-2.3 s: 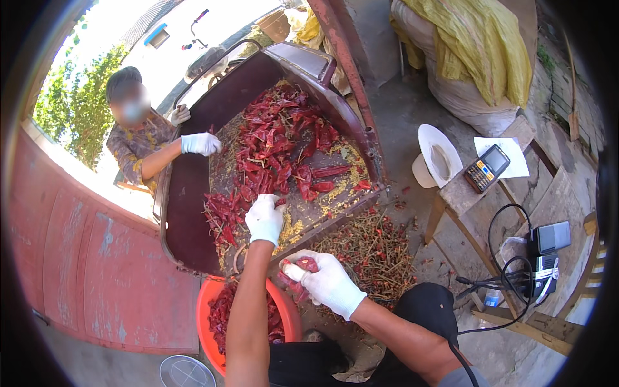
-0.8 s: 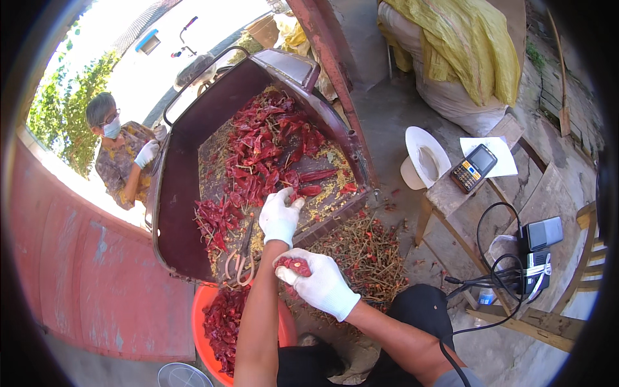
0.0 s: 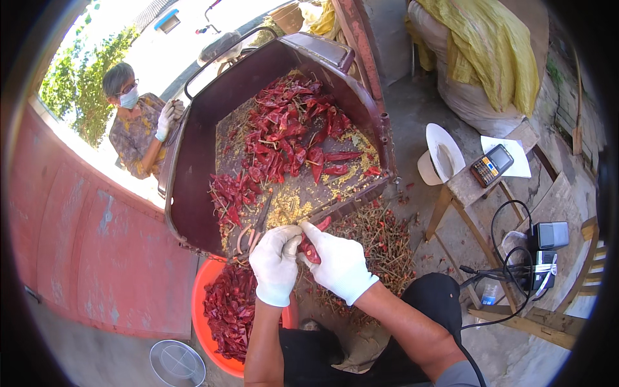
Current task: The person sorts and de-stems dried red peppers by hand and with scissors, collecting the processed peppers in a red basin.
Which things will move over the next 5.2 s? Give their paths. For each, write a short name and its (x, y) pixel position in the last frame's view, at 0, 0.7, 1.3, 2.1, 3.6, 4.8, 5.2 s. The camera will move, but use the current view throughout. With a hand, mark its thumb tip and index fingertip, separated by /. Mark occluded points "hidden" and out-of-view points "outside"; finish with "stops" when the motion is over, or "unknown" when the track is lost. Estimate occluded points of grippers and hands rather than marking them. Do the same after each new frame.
handful of dried red peppers: (309, 252) (320, 243) (304, 256) (311, 252) (309, 253) hidden hidden
dried red pepper with stem: (321, 225) (280, 227) (296, 246) (312, 236) hidden hidden hidden
left hand: (293, 236)/(293, 230) (266, 227)/(266, 224) (281, 246)/(280, 240) (267, 239)/(270, 236) (299, 277)/(294, 253) (295, 170)/(284, 160) (290, 182)/(283, 182)
right hand: (306, 256)/(305, 226) (307, 239)/(312, 225) (294, 256)/(294, 234) (302, 237)/(300, 235) (294, 248)/(286, 257) (283, 268)/(274, 271) (291, 254)/(282, 258)

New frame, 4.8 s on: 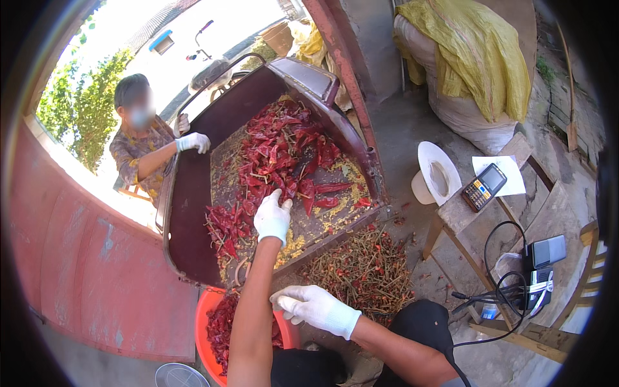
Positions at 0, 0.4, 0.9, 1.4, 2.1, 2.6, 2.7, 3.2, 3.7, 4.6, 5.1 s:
broad dried red pepper: hidden (285, 201) (258, 224) (297, 268) (292, 280) (294, 276) (297, 279) (306, 273) (300, 297) hidden hidden
slender dried red pepper: hidden hidden (286, 227) (286, 227) (286, 227) (286, 227) (286, 227) (278, 241) (284, 297) (295, 292) (291, 294)
left hand: (288, 201)/(278, 191) (285, 212)/(278, 212) (259, 235)/(257, 233) (308, 287)/(308, 282) (280, 279)/(284, 278) (267, 264)/(264, 253) (275, 253)/(269, 243) (278, 253)/(277, 257) (277, 289)/(291, 295) (299, 297)/(290, 280) (286, 289)/(285, 280)
right hand: (278, 301)/(271, 303) (285, 288)/(277, 291) (285, 286)/(278, 289) (295, 279)/(295, 264) (298, 286)/(292, 270) (291, 287)/(288, 263) (294, 286)/(290, 272) (302, 281)/(300, 259) (286, 307)/(282, 283) (302, 292)/(298, 273) (292, 300)/(295, 288)

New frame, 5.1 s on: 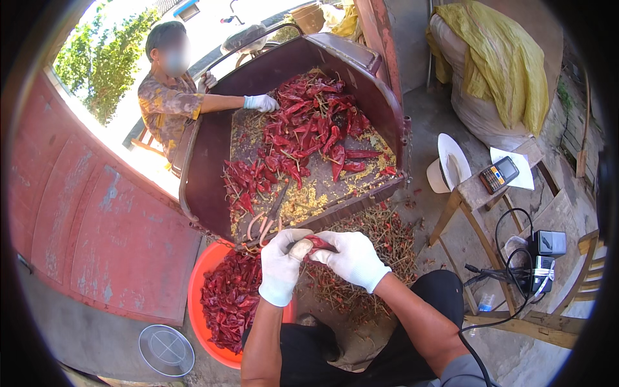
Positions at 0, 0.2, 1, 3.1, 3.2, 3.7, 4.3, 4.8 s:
scissors with pink handles: (269, 218) (269, 218) (269, 218) (291, 251) (299, 256) (295, 263) (297, 271) (300, 270)
slender dried red pepper: (318, 243) (287, 232) (310, 238) (331, 222) (335, 220) (331, 226) (334, 229) (329, 233)
left hand: (310, 240)/(307, 233) (270, 231)/(274, 226) (300, 244)/(301, 236) (308, 254)/(301, 244) (306, 263)/(300, 248) (296, 276)/(291, 261) (302, 286)/(299, 270) (310, 284)/(307, 268)
right hand: (313, 254)/(314, 244) (317, 250)/(319, 242) (307, 248)/(308, 240) (333, 230)/(327, 210) (338, 228)/(329, 203) (327, 233)/(323, 221) (335, 232)/(329, 225) (328, 233)/(321, 226)

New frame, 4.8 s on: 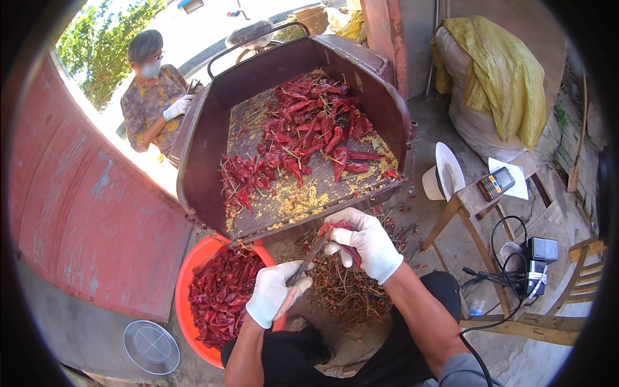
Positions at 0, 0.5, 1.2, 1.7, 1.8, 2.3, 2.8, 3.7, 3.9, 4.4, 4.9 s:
scissors with pink handles: (303, 268) (285, 262) (293, 252) (276, 247) (280, 247) (310, 256) (301, 262) (315, 255) (319, 254) (294, 249) (273, 215)
slender dried red pepper: (337, 231) (339, 220) (328, 233) (327, 232) (327, 234) (341, 221) (338, 227) (336, 227) (334, 240) (348, 218) (345, 213)
left hand: (310, 283)/(307, 267) (304, 267)/(306, 257) (308, 242)/(304, 240) (295, 241)/(291, 236) (299, 242)/(293, 235) (310, 271)/(304, 250) (303, 279)/(297, 263) (313, 266)/(305, 255) (318, 264)/(312, 250) (304, 246)/(300, 245) (270, 219)/(264, 207)
right hand: (332, 231)/(325, 224) (340, 216)/(337, 210) (329, 232)/(325, 223) (324, 236)/(319, 219) (324, 237)/(317, 219) (341, 225)/(338, 213) (344, 228)/(335, 218) (339, 230)/(332, 218) (333, 235)/(330, 225) (352, 215)/(351, 205) (351, 212)/(347, 208)

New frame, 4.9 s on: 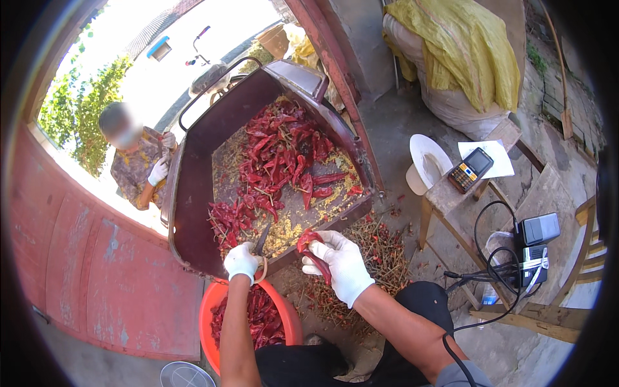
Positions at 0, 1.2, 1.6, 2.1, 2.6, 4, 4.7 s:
small dried red pepper: hidden hidden (277, 205) (290, 220) (309, 242) (281, 279) hidden
left hand: (259, 255)/(253, 245) (240, 277)/(237, 269) (278, 210)/(272, 203) (259, 228)/(257, 221) (304, 275)/(306, 269) (256, 256)/(267, 256) (282, 223)/(273, 216)
right hand: (313, 243)/(311, 237) (288, 282)/(282, 274) (289, 275)/(285, 268) (291, 261)/(289, 254) (303, 248)/(312, 236) (280, 282)/(280, 284) (285, 269)/(282, 270)

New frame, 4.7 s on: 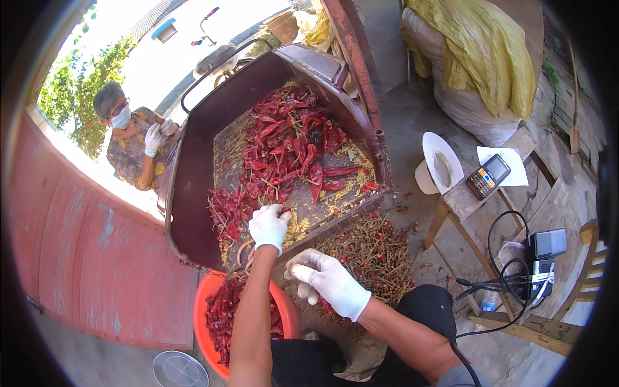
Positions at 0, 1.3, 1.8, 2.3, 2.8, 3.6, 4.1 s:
short dried red pepper: (284, 210) (308, 268) (304, 267) (310, 274) hidden hidden hidden
large dried red pepper: (315, 182) (315, 182) (315, 182) (315, 182) (304, 177) (318, 255) (314, 264)
left hand: (287, 215)/(278, 207) (297, 267)/(293, 259) (278, 257)/(289, 255) (298, 223)/(300, 216) (300, 193)/(296, 192) (317, 271)/(319, 264) (313, 274)/(302, 256)
right hand: (294, 268)/(290, 268) (306, 273)/(303, 263) (304, 272)/(299, 270) (312, 280)/(292, 275) (307, 255)/(309, 259) (300, 264)/(304, 247) (319, 263)/(315, 251)

